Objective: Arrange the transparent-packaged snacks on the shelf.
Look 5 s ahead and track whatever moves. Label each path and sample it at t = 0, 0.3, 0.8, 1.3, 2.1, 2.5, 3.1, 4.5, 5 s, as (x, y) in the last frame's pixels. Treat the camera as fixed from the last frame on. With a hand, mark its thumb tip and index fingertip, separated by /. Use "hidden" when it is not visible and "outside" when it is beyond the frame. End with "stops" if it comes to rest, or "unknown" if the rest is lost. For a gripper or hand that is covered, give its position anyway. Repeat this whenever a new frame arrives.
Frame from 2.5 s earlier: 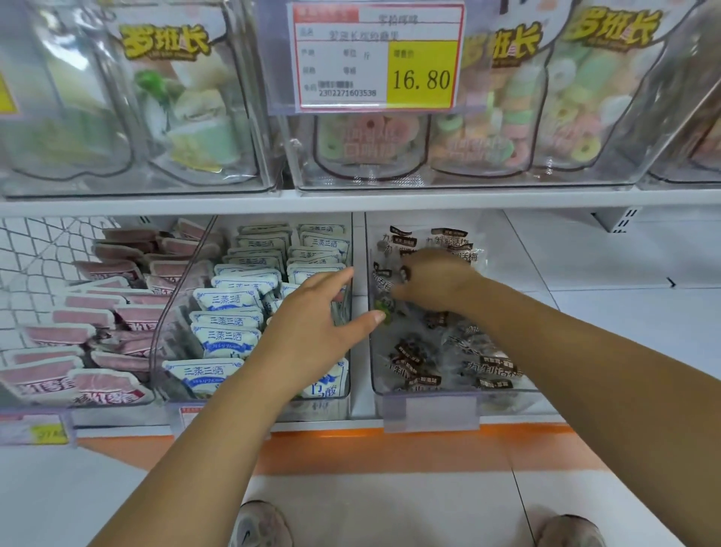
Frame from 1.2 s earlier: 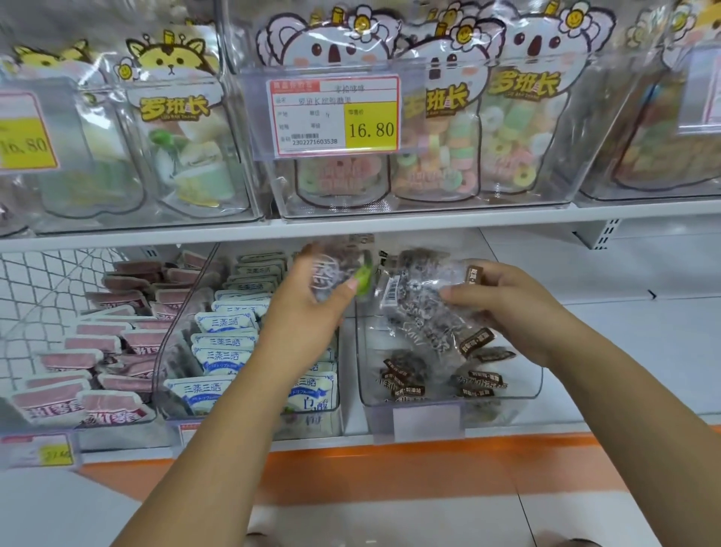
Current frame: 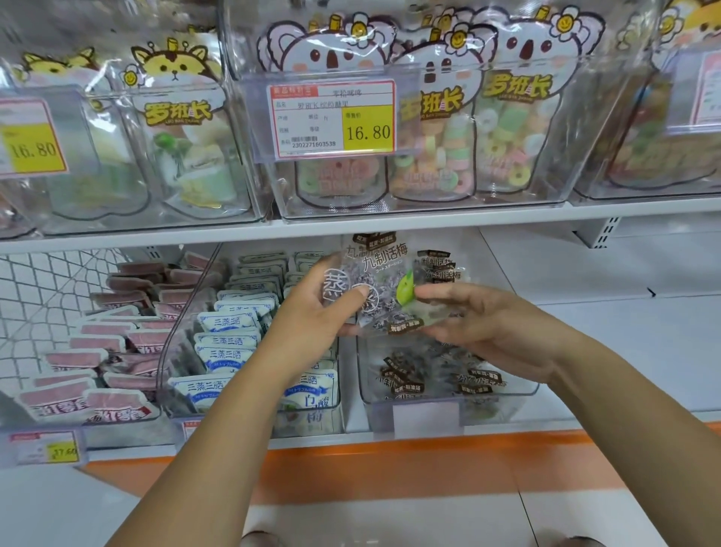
bunch of clear plum snack packets: (385, 286) (397, 293) (400, 294) (406, 278) (387, 316) (379, 314) stops
left hand: (366, 283)/(348, 247) (371, 285)/(351, 247) (416, 325)/(377, 260) (388, 300)/(353, 240) (383, 345)/(375, 290) (385, 362)/(376, 297) (387, 391)/(388, 389) (381, 382)/(387, 356) (371, 333)/(362, 296)
right hand: (433, 348)/(412, 299) (449, 264)/(447, 279) (421, 266)/(439, 262) (412, 277)/(433, 246) (390, 327)/(376, 278) (396, 334)/(406, 325) (397, 375)/(390, 362) (399, 352)/(389, 335) (384, 330)/(385, 291)

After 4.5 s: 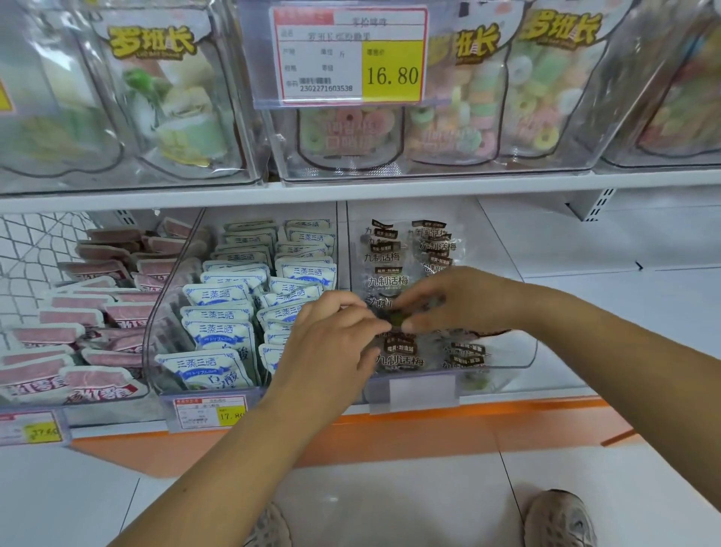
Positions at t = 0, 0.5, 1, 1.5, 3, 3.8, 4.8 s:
bunch of clear plum snack packets: (385, 286) (385, 286) (376, 272) (370, 271) (406, 264) (407, 257) (407, 257)
clear plum snack packet with brown label: hidden hidden hidden hidden (456, 301) (437, 299) (456, 310)
left hand: (380, 355)/(387, 328) (373, 306)/(361, 267) (359, 296)/(348, 251) (359, 297)/(348, 254) (422, 328)/(420, 298) (401, 301)/(399, 280) (417, 337)/(417, 288)
right hand: (400, 325)/(388, 308) (383, 302)/(382, 261) (399, 278)/(397, 256) (387, 292)/(385, 288) (391, 282)/(380, 273) (447, 316)/(428, 293) (442, 281)/(434, 263)

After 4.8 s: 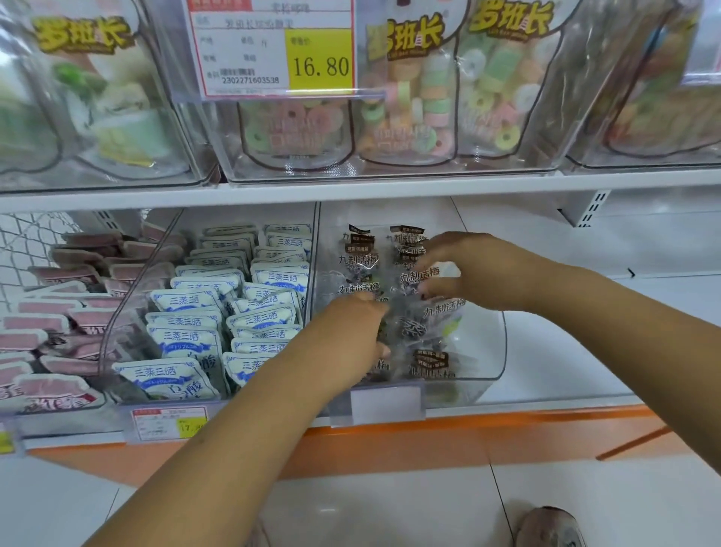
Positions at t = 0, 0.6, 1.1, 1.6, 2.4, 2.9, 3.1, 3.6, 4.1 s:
clear plum snack packet with brown label: (433, 319) (430, 308) (426, 311) (416, 317) hidden hidden hidden hidden hidden
clear plum snack packet with green fruit print: hidden hidden hidden hidden (400, 301) (378, 276) (377, 279) (378, 269) (376, 271)
left hand: (391, 347)/(394, 296) (395, 308)/(396, 279) (389, 376)/(396, 346) (345, 341)/(356, 353) (390, 307)/(386, 285) (379, 298)/(367, 266) (379, 304)/(366, 268) (377, 296)/(366, 264) (376, 298)/(365, 263)
right hand: (417, 288)/(411, 270) (426, 300)/(426, 274) (423, 313)/(415, 285) (424, 344)/(420, 329) (446, 302)/(434, 303) (437, 343)/(412, 334) (438, 358)/(407, 320) (437, 337)/(430, 335) (448, 356)/(388, 326)

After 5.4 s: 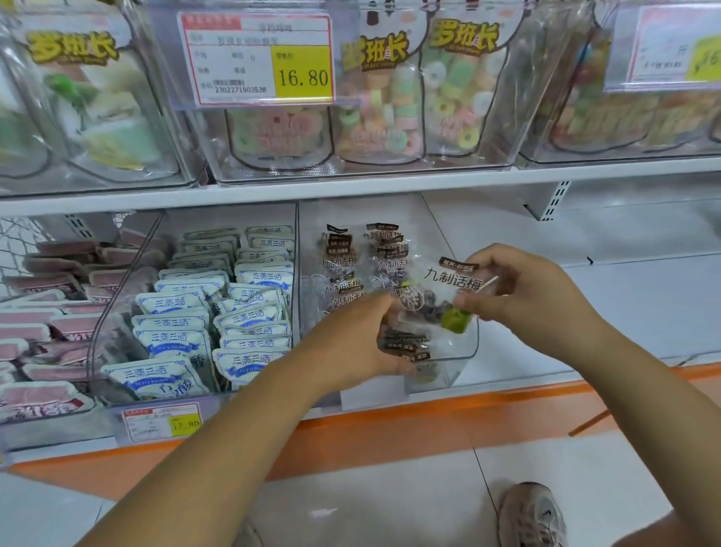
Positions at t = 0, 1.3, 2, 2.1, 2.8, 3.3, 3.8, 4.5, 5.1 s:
clear plum snack packet with green fruit print: (444, 293) (429, 342) (414, 349) (414, 354) (412, 340) (412, 345) stops
small stack of clear plum snack packets: (406, 345) (409, 312) (404, 307) stops
left hand: (424, 369)/(408, 314) (399, 322)/(399, 314) (354, 329)/(362, 318) (353, 329)/(361, 318) (356, 332)/(358, 292) (319, 313)/(308, 255) (317, 309)/(308, 257) (355, 342)/(378, 320) (356, 330)/(369, 293)
right hand: (450, 298)/(459, 279) (436, 339)/(423, 312) (446, 349)/(437, 350) (446, 351)/(436, 352) (393, 339)/(379, 298) (325, 312)/(331, 277) (328, 278)/(336, 247) (408, 343)/(389, 305) (413, 334)/(413, 310)

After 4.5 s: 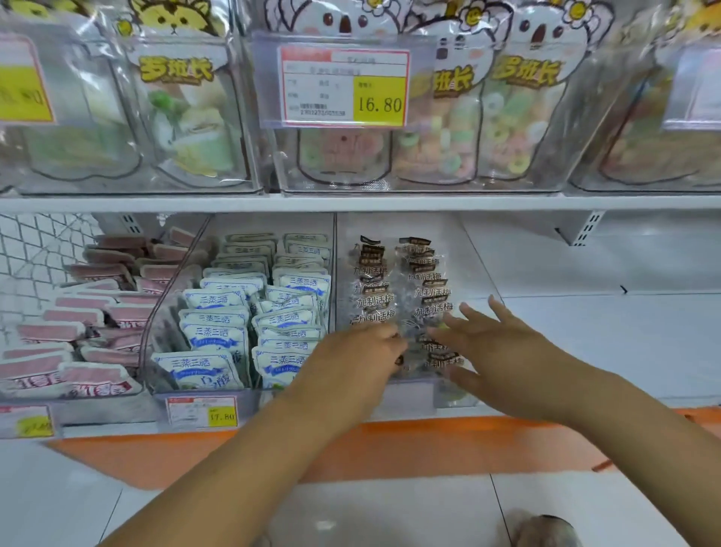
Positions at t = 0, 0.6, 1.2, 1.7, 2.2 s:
left hand: (389, 354)/(412, 333) (390, 341)/(405, 306) (427, 382)/(395, 325) (420, 397)/(401, 337) (414, 419)/(404, 350)
right hand: (442, 359)/(423, 320) (446, 351)/(447, 327) (446, 380)/(431, 320) (444, 369)/(441, 351) (434, 393)/(435, 344)

